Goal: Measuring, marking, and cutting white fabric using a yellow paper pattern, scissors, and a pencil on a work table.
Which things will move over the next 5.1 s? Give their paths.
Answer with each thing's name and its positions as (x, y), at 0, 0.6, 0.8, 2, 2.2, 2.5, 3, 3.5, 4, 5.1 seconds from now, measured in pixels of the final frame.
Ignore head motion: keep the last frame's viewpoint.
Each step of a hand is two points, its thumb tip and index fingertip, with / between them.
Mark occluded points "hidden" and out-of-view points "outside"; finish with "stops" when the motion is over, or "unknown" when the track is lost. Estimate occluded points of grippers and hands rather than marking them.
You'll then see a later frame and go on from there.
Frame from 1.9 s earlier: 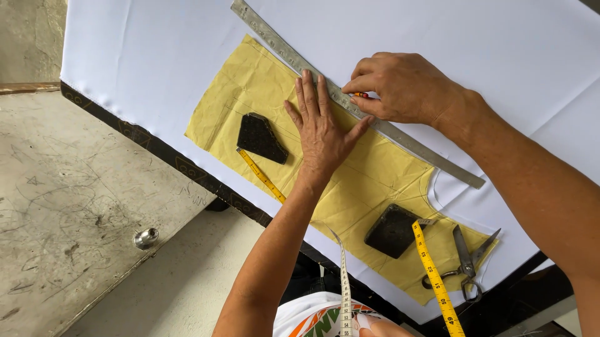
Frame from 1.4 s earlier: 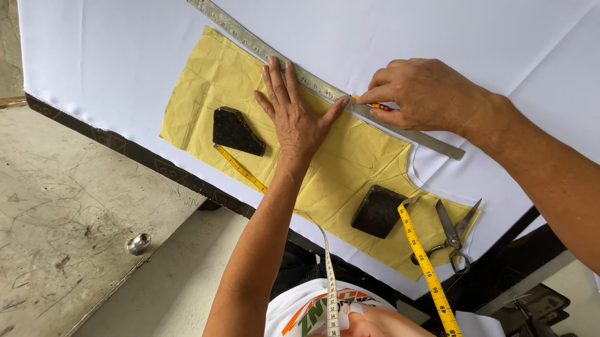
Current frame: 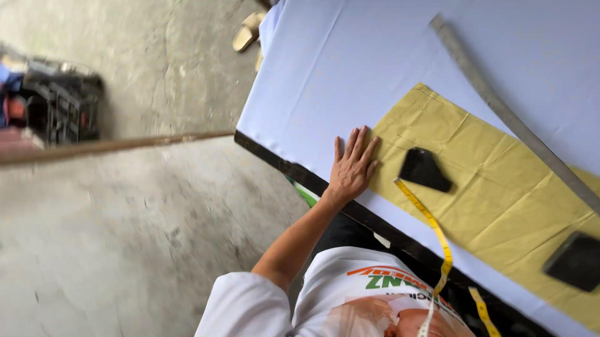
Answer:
curved metal ruler: (511, 120) (552, 131) outside outside stops
left hand: (378, 162)/(378, 137) (348, 245)/(335, 254) (309, 201)/(291, 206) (408, 259)/(422, 253) (476, 234)/(495, 230) (538, 203)/(538, 171) (566, 201)/(547, 158) (572, 200)/(549, 157) (573, 199)/(547, 156) (576, 196)/(545, 152)
right hand: (552, 241)/(557, 236) (451, 274)/(452, 278) outside outside outside outside outside outside outside outside

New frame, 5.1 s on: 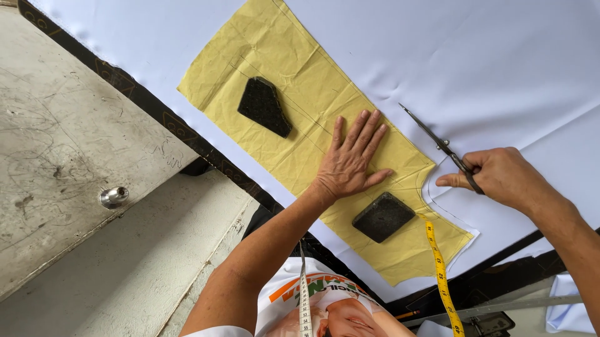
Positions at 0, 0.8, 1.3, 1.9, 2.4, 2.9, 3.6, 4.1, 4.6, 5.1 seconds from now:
metal tailor's scissors: (442, 146) (409, 114) (391, 97) (369, 78) (343, 49) (320, 21) (310, 15) (367, 126) (132, 174) (99, 117)
left hand: (395, 173)/(386, 123) (297, 60)/(285, 23) (296, 58)/(284, 17) (293, 47)/(278, 3) (291, 40)/outside (289, 39)/outside (286, 47)/(271, 1) (246, 66)/(242, 18) (74, 68)/(89, 62) (94, 96)/(100, 90)
right hand: (435, 182)/(480, 187) (402, 153)/(451, 148) (385, 137)/(433, 131) (359, 118)/(393, 118) (330, 91)/(360, 96) (310, 66)/(344, 67) (300, 61)/(329, 67) (346, 163)/(367, 173) (112, 184)/(106, 207) (67, 120)/(67, 140)

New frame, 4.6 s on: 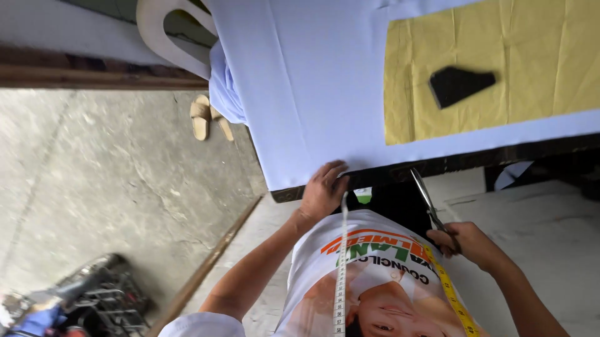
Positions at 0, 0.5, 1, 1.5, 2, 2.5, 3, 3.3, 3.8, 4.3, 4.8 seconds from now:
metal tailor's scissors: (431, 212) (373, 197) (376, 185) (378, 176) (378, 161) (376, 147) (374, 131) (375, 118) (375, 99) (376, 82) (375, 67)
left hand: (347, 177)/(348, 168) (363, 188)/(359, 183) (357, 147)/(353, 119) (361, 150)/(353, 119) (361, 150)/(353, 119) (361, 149)/(354, 118) (359, 150)/(352, 119) (360, 149)/(352, 118) (359, 146)/(352, 115) (353, 63)/(344, 31) (354, 64)/(343, 31)
right hand: (429, 231)/(447, 248) (366, 216)/(373, 233) (364, 204)/(371, 222) (363, 194)/(374, 211) (365, 179)/(376, 197) (362, 164)/(373, 182) (360, 145)/(369, 167) (359, 130)/(368, 152) (357, 111)/(367, 135) (357, 94)/(372, 117) (356, 78)/(370, 102)

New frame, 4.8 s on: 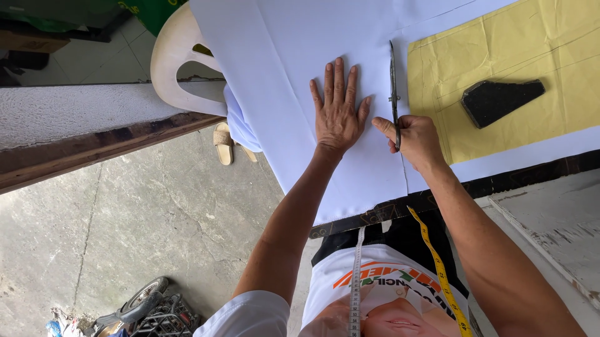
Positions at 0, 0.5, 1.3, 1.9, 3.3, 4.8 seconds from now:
metal tailor's scissors: (394, 98) (391, 91) (352, 135) (373, 118) stops
left hand: (370, 98)/(354, 67) (370, 98)/(352, 67) (355, 98)/(340, 68) (423, 121)/(416, 99) unknown
right hand: (375, 120)/(394, 143) (370, 112)/(387, 134) (351, 158)/(360, 150) outside outside outside

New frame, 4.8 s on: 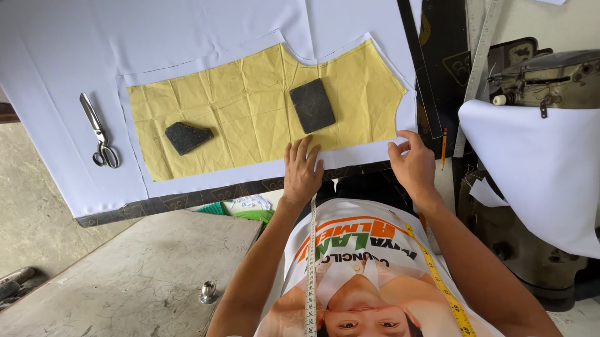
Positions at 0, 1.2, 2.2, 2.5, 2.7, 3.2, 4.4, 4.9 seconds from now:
white cut garment piece: (539, 164) (529, 178) (466, 85) (406, 68) (358, 82) (349, 39) (190, 78) (253, 82)
left hand: (321, 160)/(319, 147) (529, 147)/(514, 125) (440, 74)/(435, 80) (362, 59)/(354, 68) (309, 52)/(302, 65) (303, 99)/(300, 94) (116, 100)/(111, 119) (193, 134)/(203, 126)
right hand: (389, 146)/(399, 135) (552, 138)/(555, 114) (556, 95)/(542, 90) (491, 51)/(476, 53) (411, 42)/(409, 46) (356, 72)/(356, 56) (296, 117)/(299, 110) (219, 63)/(214, 77)

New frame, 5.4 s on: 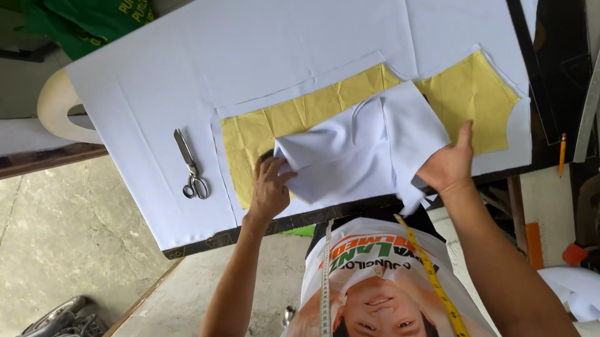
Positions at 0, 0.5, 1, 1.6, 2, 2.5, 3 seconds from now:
white cut garment piece: (361, 150) (355, 153) (339, 141) (344, 140) (351, 150) stops
left hand: (280, 183)/(294, 176) (280, 139)/(290, 131) (277, 144)/(260, 132) (278, 142)/(267, 133) (362, 117)/(355, 134) (274, 153)/(274, 162) (313, 145)/(306, 154)
right hand: (475, 117)/(420, 113) (419, 117)/(423, 112) (417, 120)/(418, 116) (424, 115)/(423, 111) (428, 120)/(426, 116) stops

